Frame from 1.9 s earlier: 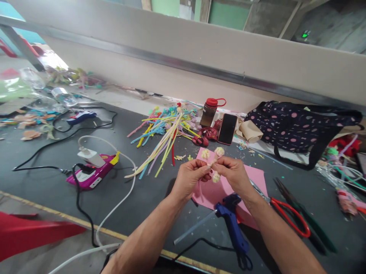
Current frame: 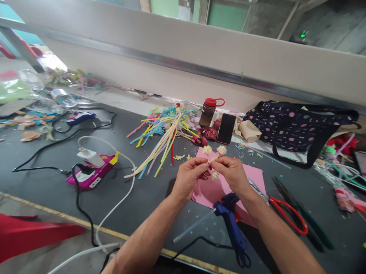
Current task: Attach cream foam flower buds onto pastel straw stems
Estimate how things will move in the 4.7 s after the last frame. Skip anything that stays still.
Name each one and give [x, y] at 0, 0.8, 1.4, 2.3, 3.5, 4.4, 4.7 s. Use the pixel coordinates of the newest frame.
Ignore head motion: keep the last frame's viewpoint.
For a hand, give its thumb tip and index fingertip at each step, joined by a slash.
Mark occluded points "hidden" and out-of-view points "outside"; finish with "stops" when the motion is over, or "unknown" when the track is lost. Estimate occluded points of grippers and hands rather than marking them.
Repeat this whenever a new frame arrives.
cream flower buds on pastel straw stems: [212, 162] [211, 164] [212, 161] [224, 166] [212, 168] [209, 166] [209, 165]
left hand: [208, 165]/[208, 163] [207, 164]/[206, 165] [207, 167]/[207, 164] [199, 161]/[202, 159] [210, 170]/[209, 172] [210, 166]/[206, 170] [209, 166]/[205, 168]
right hand: [212, 164]/[212, 170] [210, 168]/[208, 169] [211, 165]/[211, 171] [224, 165]/[227, 169] [215, 173]/[217, 178] [214, 167]/[210, 168] [211, 167]/[209, 169]

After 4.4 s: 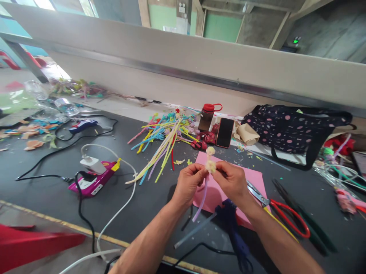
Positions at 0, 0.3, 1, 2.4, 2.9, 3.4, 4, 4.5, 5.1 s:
cream flower buds on pastel straw stems: [209, 170] [209, 169] [208, 168] [212, 162] [211, 168] [209, 171] [207, 169] [203, 174] [202, 171]
left hand: [209, 170]/[206, 174] [208, 170]/[205, 172] [210, 172]/[207, 172] [209, 176]/[213, 165] [208, 171]/[206, 165] [210, 175]/[207, 174] [206, 170]/[204, 171] [203, 168]/[204, 169] [198, 164]/[202, 167]
right hand: [213, 171]/[210, 172] [211, 171]/[209, 173] [213, 170]/[211, 172] [211, 167]/[214, 170] [213, 172]/[214, 172] [212, 176]/[211, 176] [208, 172]/[207, 172] [206, 179]/[204, 178] [204, 177]/[203, 176]

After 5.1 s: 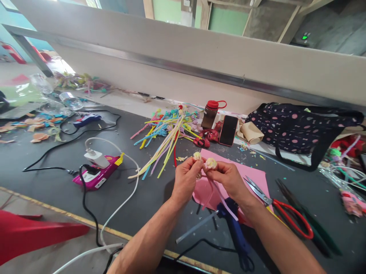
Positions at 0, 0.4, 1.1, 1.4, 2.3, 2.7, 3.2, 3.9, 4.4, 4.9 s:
cream flower buds on pastel straw stems: [205, 168] [210, 177] [212, 177] [211, 176] [210, 173] [209, 170] [208, 169] [207, 169] [206, 169] [201, 166]
left hand: [202, 161]/[205, 164] [199, 159]/[205, 158] [202, 177]/[205, 177] [204, 175]/[205, 177] [210, 172]/[209, 172] [210, 170]/[208, 172] [210, 169]/[208, 174] [210, 173]/[207, 174] [207, 172]/[203, 172] [206, 167]/[203, 169]
right hand: [207, 174]/[206, 173] [213, 181]/[215, 182] [219, 180]/[221, 181] [218, 179]/[221, 180] [214, 177]/[214, 176] [211, 171]/[212, 173] [211, 169]/[211, 172] [210, 169]/[211, 173] [212, 171]/[212, 175] [209, 174]/[207, 177]

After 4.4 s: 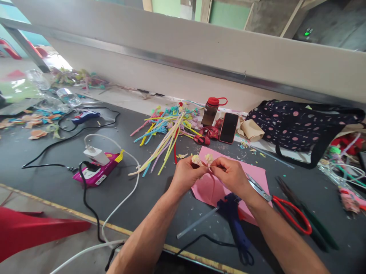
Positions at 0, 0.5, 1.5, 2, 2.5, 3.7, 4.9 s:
cream flower buds on pastel straw stems: [206, 166] [201, 163] [206, 164] [211, 164] [213, 166] [210, 159] [208, 169]
left hand: [208, 169]/[204, 169] [206, 164]/[204, 166] [208, 168]/[208, 168] [208, 169]/[209, 170] [206, 170]/[208, 170] [204, 164]/[203, 166] [204, 161]/[205, 163]
right hand: [213, 168]/[212, 172] [209, 171]/[207, 174] [211, 170]/[209, 172] [213, 172]/[211, 172] [221, 171]/[213, 171] [209, 166]/[205, 167] [211, 175]/[208, 178]

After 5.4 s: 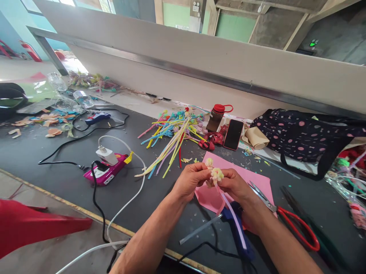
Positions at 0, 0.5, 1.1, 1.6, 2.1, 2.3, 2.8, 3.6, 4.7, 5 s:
cream flower buds on pastel straw stems: [214, 177] [216, 175] [213, 173] [210, 170] [214, 172] [214, 172] [213, 172] [210, 169] [205, 167] [205, 167]
left hand: [214, 171]/[209, 177] [218, 181]/[218, 175] [216, 176]/[213, 175] [213, 173]/[208, 175] [214, 172]/[214, 174] [216, 175]/[214, 175] [215, 176]/[214, 175] [211, 174]/[210, 174] [212, 170]/[208, 172] [213, 171]/[209, 173]
right hand: [216, 181]/[211, 184] [217, 178]/[212, 179] [218, 177]/[215, 180] [214, 176]/[212, 178] [218, 179]/[218, 180] [217, 179]/[217, 180] [218, 178]/[218, 180] [217, 174]/[216, 175] [213, 179]/[212, 181] [212, 180]/[211, 183]

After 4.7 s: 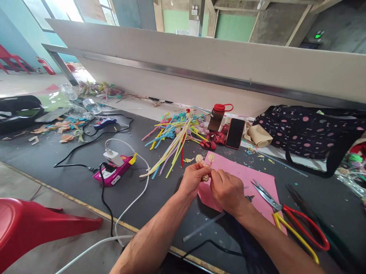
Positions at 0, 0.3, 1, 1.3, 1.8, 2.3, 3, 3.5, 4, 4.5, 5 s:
cream flower buds on pastel straw stems: [206, 166] [206, 166] [211, 164] [213, 166] [214, 167] [214, 168] [218, 172] [214, 167] stops
left hand: [213, 168]/[210, 171] [213, 170]/[210, 172] [213, 168]/[214, 166] [216, 171]/[216, 168] [217, 171]/[216, 167] [217, 171]/[214, 172] [220, 175]/[217, 175] [218, 172]/[212, 173] [217, 172]/[215, 173] [220, 174]/[216, 175] [217, 169]/[213, 172]
right hand: [214, 177]/[213, 179] [213, 178]/[213, 181] [223, 169]/[218, 169] [221, 169]/[218, 170] [220, 171]/[218, 172] [221, 175]/[219, 178] [230, 176]/[225, 179] [228, 175]/[227, 179] [228, 176]/[227, 180] [229, 174]/[222, 164] [219, 173]/[216, 173]

